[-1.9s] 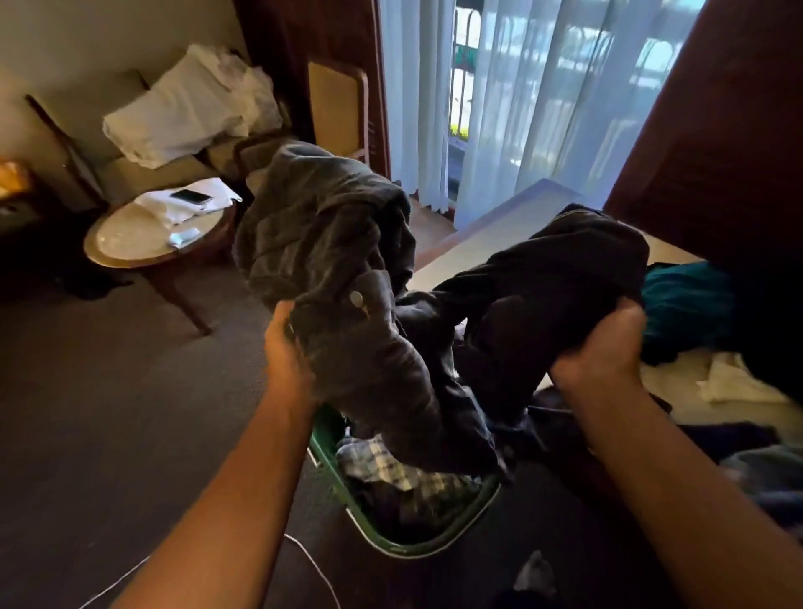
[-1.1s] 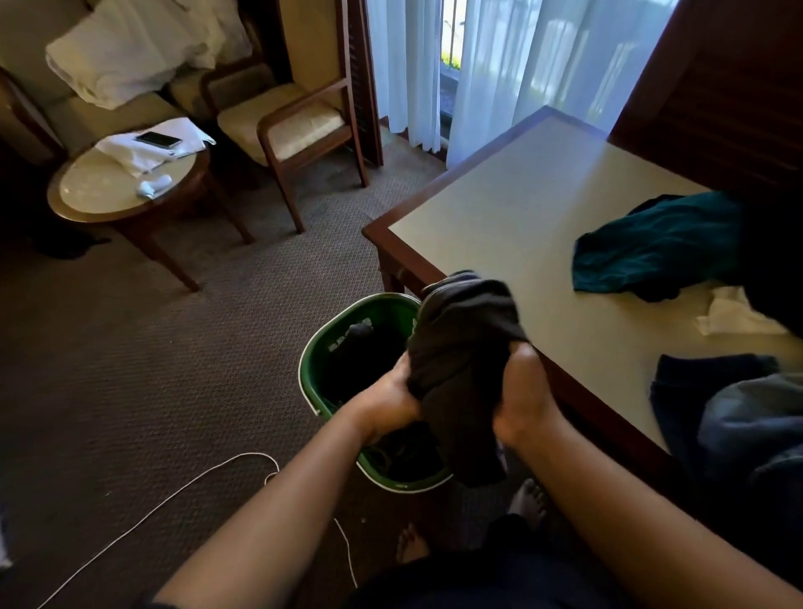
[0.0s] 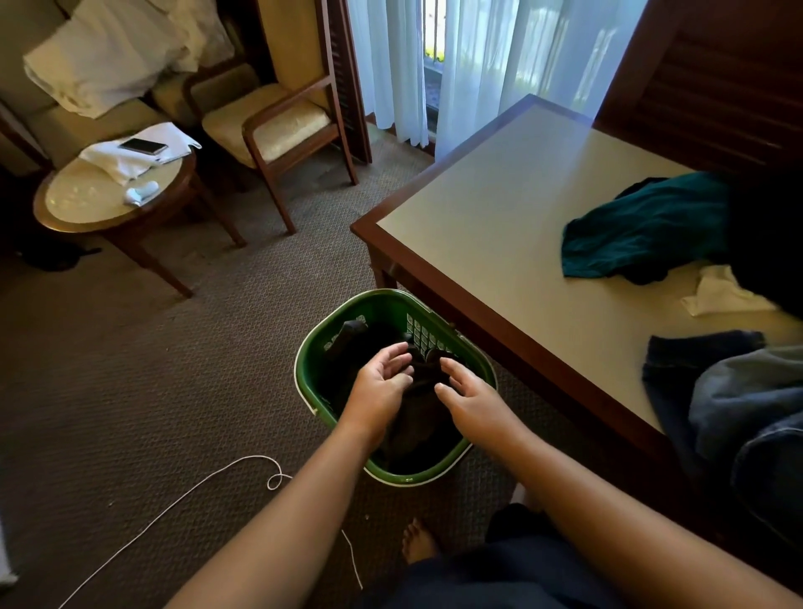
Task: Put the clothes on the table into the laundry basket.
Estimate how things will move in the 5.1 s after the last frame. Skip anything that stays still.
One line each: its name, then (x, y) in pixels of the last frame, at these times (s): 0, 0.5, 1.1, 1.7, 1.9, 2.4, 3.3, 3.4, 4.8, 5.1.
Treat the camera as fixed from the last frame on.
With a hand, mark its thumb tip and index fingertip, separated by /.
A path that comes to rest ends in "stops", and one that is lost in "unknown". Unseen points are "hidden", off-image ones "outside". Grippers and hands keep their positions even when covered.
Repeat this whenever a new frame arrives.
dark grey clothes bundle: (412, 421) (412, 421) (395, 391) (412, 409) (401, 402) stops
teal shirt: (649, 230) (649, 230) hidden hidden hidden hidden hidden hidden (695, 200) (733, 191)
left hand: (408, 380)/(410, 344) (390, 372)/(383, 344) (396, 396)/(366, 363) (395, 393)/(372, 373) (403, 402)/(366, 388) (424, 448)/(385, 422) (407, 414)/(389, 390) (406, 407)/(391, 379) (657, 245)/(652, 209) (672, 250)/(702, 159)
right hand: (435, 384)/(441, 354) (409, 367)/(401, 338) (403, 392)/(375, 366) (403, 394)/(383, 380) (417, 401)/(395, 381) (435, 455)/(409, 411) (416, 413)/(415, 382) (418, 407)/(418, 373) (706, 247)/(699, 226) (746, 197)/(743, 185)

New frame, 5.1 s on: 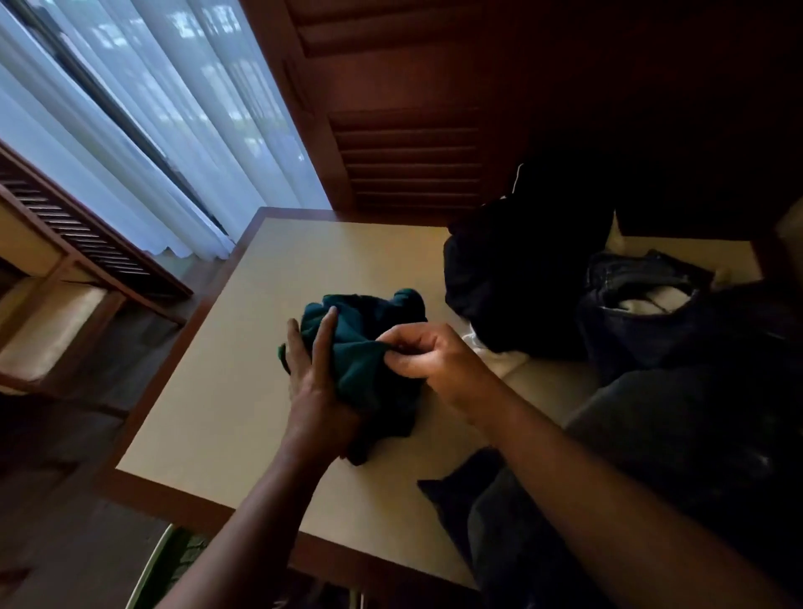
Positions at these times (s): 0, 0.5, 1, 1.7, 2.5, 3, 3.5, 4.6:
teal shirt: (364, 358) (396, 408) (363, 408) (343, 384) (144, 537) outside hidden hidden
black garment with white piping: (527, 270) (529, 258) (520, 313) (441, 378) (277, 518) outside outside outside
left hand: (377, 401)/(339, 314) (392, 381)/(375, 350) (359, 391)/(334, 365) (364, 395)/(343, 374) (153, 523)/(136, 505) outside outside outside
right hand: (381, 356)/(365, 352) (491, 309)/(482, 294) (470, 374)/(491, 289) (430, 367)/(412, 352) (292, 447)/(313, 456) outside outside outside

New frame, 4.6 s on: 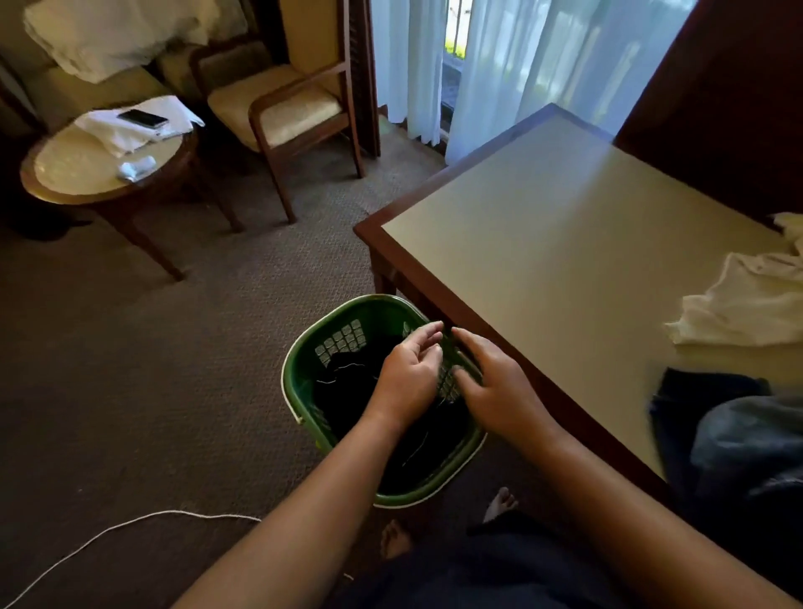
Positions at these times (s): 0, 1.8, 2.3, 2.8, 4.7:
cream cloth: (743, 299) (706, 330) (737, 333) (769, 335) (400, 301)
blue jeans: (734, 446) (734, 446) (734, 446) (755, 490) (560, 314)
left hand: (438, 348)/(443, 323) outside unknown
right hand: (456, 368)/(454, 326) outside unknown

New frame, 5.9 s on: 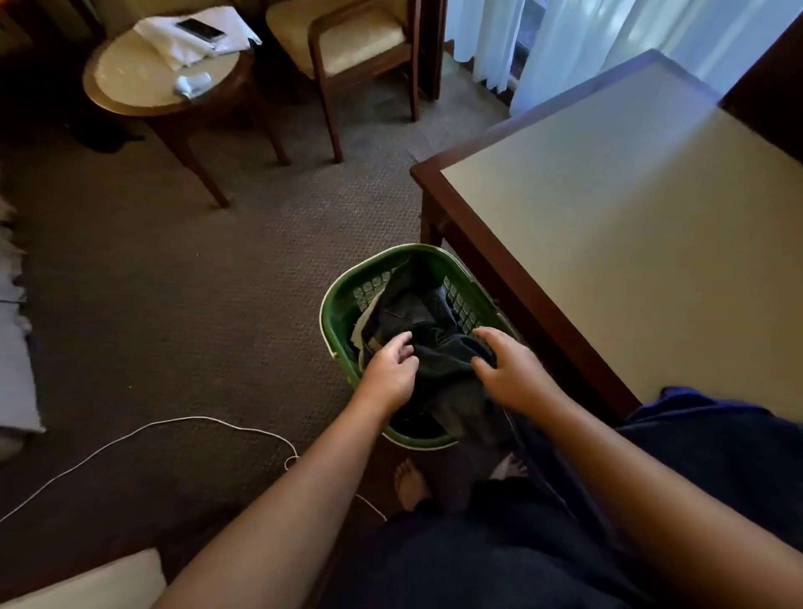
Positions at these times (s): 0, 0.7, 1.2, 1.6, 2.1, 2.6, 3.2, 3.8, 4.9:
blue jeans: (445, 364) (583, 460) (655, 484) (642, 435) (530, 365) (438, 362) (422, 339) (423, 353) (405, 315)
left hand: (414, 359)/(410, 334) (615, 414)/(630, 391) (660, 470)/(660, 411) (618, 393)/(631, 392) (508, 338)/(518, 320) (430, 342)/(400, 311) (424, 377)/(410, 347) (432, 407)/(422, 382) (424, 341)/(362, 305)
right hand: (473, 356)/(475, 324) (645, 428)/(651, 404) (693, 489)/(739, 486) (742, 455)/(748, 451) (622, 373)/(593, 353) (472, 380)/(487, 340) (469, 396)/(475, 361) (489, 415)/(503, 408) (422, 354)/(433, 295)

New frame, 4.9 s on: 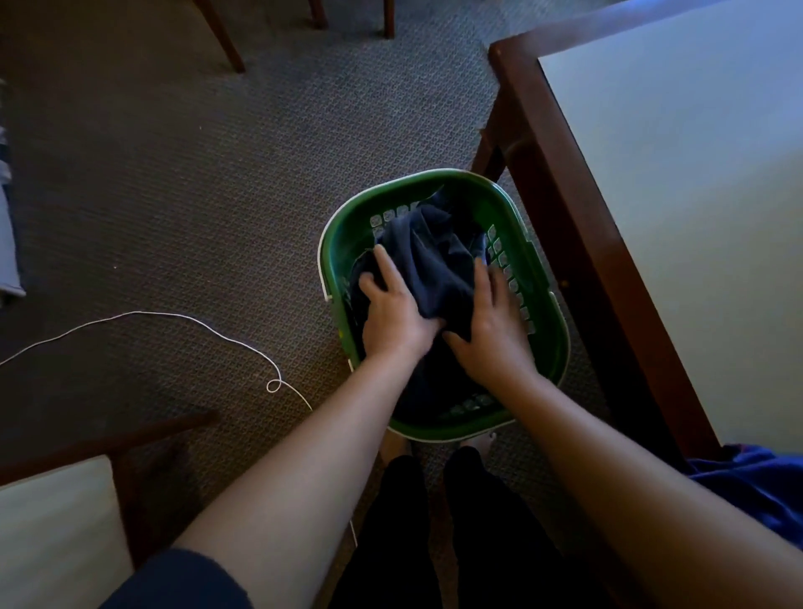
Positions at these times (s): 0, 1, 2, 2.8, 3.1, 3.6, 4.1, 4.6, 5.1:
blue jeans: (433, 276) (434, 314) (448, 312) stops
navy blue garment: (753, 483) (753, 483) (753, 483) (753, 483) (785, 525) outside (584, 378) (453, 348) (418, 286)
left hand: (450, 317)/(376, 248) (445, 340)/(417, 280) (644, 440)/(703, 379) outside outside outside (619, 349)/(602, 276) (418, 314)/(405, 263) (412, 294)/(395, 265)
right hand: (443, 334)/(480, 257) (455, 306)/(441, 281) (655, 506)/(751, 453) outside outside outside (802, 401)/outside (505, 339)/(518, 272) (437, 296)/(427, 255)

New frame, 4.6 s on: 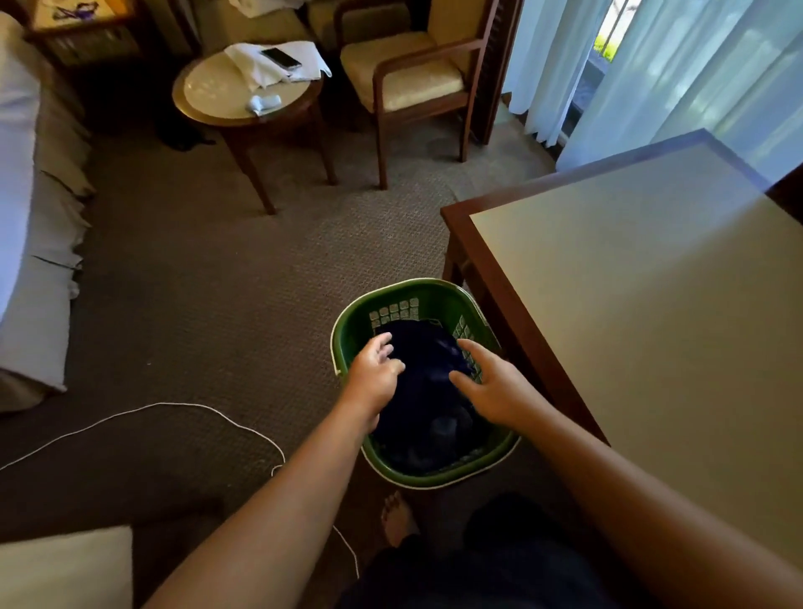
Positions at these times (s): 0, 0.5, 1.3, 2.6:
navy blue garment: (420, 383) (405, 361) (410, 366) (415, 384)
left hand: (399, 365)/(391, 335) (401, 367)/(388, 346) (425, 387)/(394, 347) (421, 448)/(400, 400)
right hand: (450, 373)/(458, 335) (420, 368)/(411, 339) (430, 385)/(416, 350) (428, 451)/(431, 391)

